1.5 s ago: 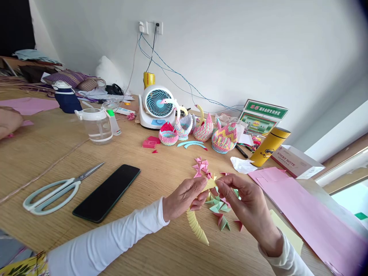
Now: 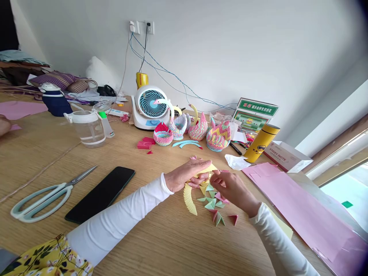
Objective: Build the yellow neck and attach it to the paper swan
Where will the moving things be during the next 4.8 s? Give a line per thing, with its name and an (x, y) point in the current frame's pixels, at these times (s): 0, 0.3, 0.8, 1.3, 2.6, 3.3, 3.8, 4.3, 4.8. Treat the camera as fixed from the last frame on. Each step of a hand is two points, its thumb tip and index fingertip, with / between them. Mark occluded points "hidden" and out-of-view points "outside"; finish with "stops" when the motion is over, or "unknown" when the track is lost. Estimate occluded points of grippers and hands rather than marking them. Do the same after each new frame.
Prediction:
curved yellow origami neck: (187, 189) (188, 187) (188, 185) (192, 187) (194, 188) (200, 179) (200, 182) (200, 185) (201, 188)
yellow folded paper triangle: hidden (204, 187) (218, 169) (217, 167) (221, 170) (233, 230) (231, 235) (228, 234) (227, 233)
left hand: (215, 160)/(216, 174) (213, 158)/(217, 171) (216, 167)/(211, 164) (221, 170)/(214, 169) (222, 169)/(215, 171) (220, 177)/(230, 180) (223, 184)/(233, 189) (222, 188)/(233, 191) (224, 192)/(234, 198)
right hand: (214, 182)/(211, 185) (203, 189)/(204, 189) (221, 169)/(220, 167) (222, 169)/(215, 164) (221, 172)/(220, 172) (230, 232)/(230, 242) (228, 236)/(231, 251) (225, 231)/(226, 248) (225, 231)/(229, 249)

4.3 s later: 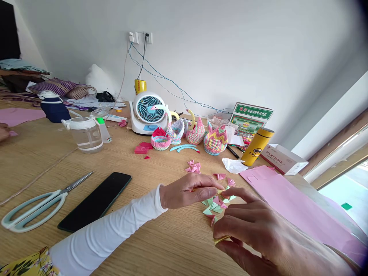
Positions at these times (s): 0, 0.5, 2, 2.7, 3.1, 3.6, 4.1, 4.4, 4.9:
yellow folded paper triangle: (222, 239) (222, 238) (219, 239) (218, 242) (228, 198) (223, 185) (221, 182) (219, 182) (218, 181)
left hand: (216, 192)/(228, 195) (219, 196)/(229, 202) (216, 188)/(226, 191) (218, 195)/(228, 199) (217, 189)/(227, 193) (217, 187)/(227, 190) (216, 185)/(224, 188) (213, 181)/(222, 187) (211, 178)/(223, 181)
right hand: (219, 236)/(220, 253) (220, 236)/(223, 254) (216, 233)/(220, 250) (218, 240)/(220, 258) (233, 203)/(227, 201) (230, 189)/(225, 186) (228, 183)/(226, 184) (230, 184)/(225, 182) (231, 185)/(224, 183)

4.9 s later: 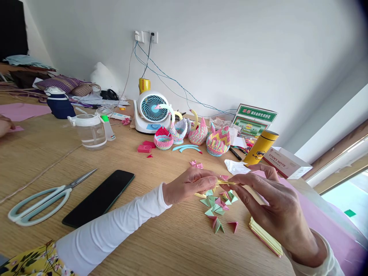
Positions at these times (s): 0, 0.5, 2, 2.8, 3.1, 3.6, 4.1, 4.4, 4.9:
curved yellow origami neck: (197, 192) (197, 195) (193, 194) (196, 193) (194, 194) (193, 195) (206, 194) (223, 201) (217, 202)
yellow folded paper triangle: (223, 182) (221, 178) (219, 173) (218, 177) (218, 177) (205, 163) hidden hidden hidden
left hand: (216, 180)/(228, 183) (216, 177)/(205, 189) (212, 169)/(214, 184) (213, 176)/(218, 177) (213, 168)/(211, 187) (201, 161)/(211, 167) (198, 167)/(207, 166) (205, 190)/(208, 191) (212, 205)/(212, 203)
right hand: (236, 187)/(230, 184) (229, 184)/(218, 175) (229, 176)/(225, 173) (227, 181)/(222, 180) (226, 180)/(221, 178) (210, 193)/(204, 187) (225, 215)/(215, 206) (242, 207)/(230, 213) (225, 213)/(224, 223)

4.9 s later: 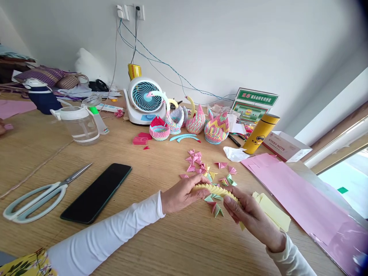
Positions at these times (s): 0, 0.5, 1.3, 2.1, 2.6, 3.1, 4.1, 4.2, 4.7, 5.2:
curved yellow origami neck: (215, 189) (215, 193) (217, 187) (214, 193) (216, 189) (216, 189) (214, 193) (214, 193) (210, 182) (196, 181)
left hand: (210, 192)/(210, 190) (211, 195)/(208, 197) (210, 189)/(208, 190) (211, 195)/(209, 194) (209, 187)/(210, 191) (207, 186)/(208, 193) (210, 193)/(211, 198) (210, 193)/(209, 200) (205, 180)/(202, 190) (202, 178)/(200, 185)
right hand: (223, 199)/(222, 208) (222, 201)/(220, 210) (226, 195)/(231, 211) (219, 202)/(218, 212) (220, 199)/(217, 200) (218, 198)/(217, 205) (219, 200)/(220, 209) (218, 200)/(220, 210) (227, 193)/(224, 200) (233, 185)/(229, 197)

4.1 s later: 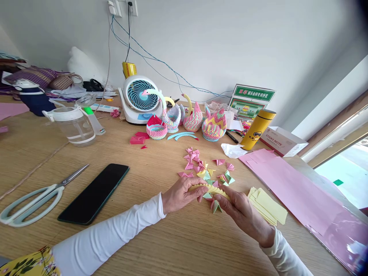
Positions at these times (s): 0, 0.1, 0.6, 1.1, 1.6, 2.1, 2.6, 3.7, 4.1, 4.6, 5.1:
curved yellow origami neck: (212, 189) (212, 190) (208, 179) (194, 178) (190, 189) (189, 189) (190, 200) (186, 208) stops
pink folded paper triangle: hidden hidden hidden (230, 206) (230, 206) (230, 202) (226, 186) (212, 192) (211, 191) (210, 193) (194, 189)
left hand: (208, 189)/(209, 195) (208, 189)/(207, 196) (202, 177)/(200, 187) (199, 176)/(198, 183) (195, 184)/(196, 188) (195, 184)/(196, 186) (199, 194)/(198, 197) (212, 188)/(212, 201) (211, 188)/(213, 202) (214, 193)/(209, 209) (191, 163)/(189, 168)
right hand: (217, 196)/(218, 205) (216, 196)/(218, 206) (224, 189)/(221, 196) (230, 181)/(227, 193) (235, 185)/(232, 186) (232, 202)/(231, 205) (227, 186)/(223, 184) (214, 187)/(210, 197) (215, 187)/(210, 194) (214, 189)/(208, 189) (215, 185)/(211, 184)

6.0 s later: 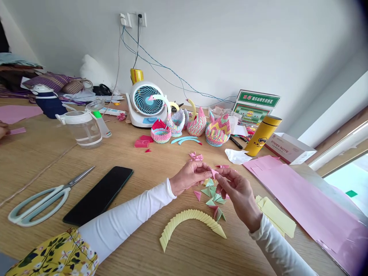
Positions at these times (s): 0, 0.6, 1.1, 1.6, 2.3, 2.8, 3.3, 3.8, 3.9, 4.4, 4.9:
curved yellow origami neck: (189, 214) (189, 214) (189, 214) (189, 214) (189, 214) (189, 214) (189, 214) (189, 214) (189, 214) (183, 226) (199, 222)
pink folded paper triangle: (214, 174) (214, 164) (215, 166) (214, 163) (215, 167) (237, 180) (230, 184) (228, 187) (229, 187) (233, 185) (230, 187)
left hand: (219, 173)/(215, 175) (216, 167)/(215, 166) (215, 170)/(217, 167) (212, 166)/(212, 165) (203, 169)/(209, 167) (219, 234)/(214, 222) (232, 193)/(229, 186) (226, 215)/(219, 207) (220, 229)/(216, 215) (218, 224)/(220, 212) (227, 202)/(218, 192)
right hand: (215, 175)/(214, 174) (216, 167)/(214, 164) (217, 169)/(216, 165) (217, 165)/(213, 167) (218, 167)/(215, 169) (237, 185)/(236, 179) (233, 189)/(230, 185) (232, 189)/(227, 184) (234, 187)/(229, 181) (237, 188)/(229, 182) (234, 185)/(230, 183)

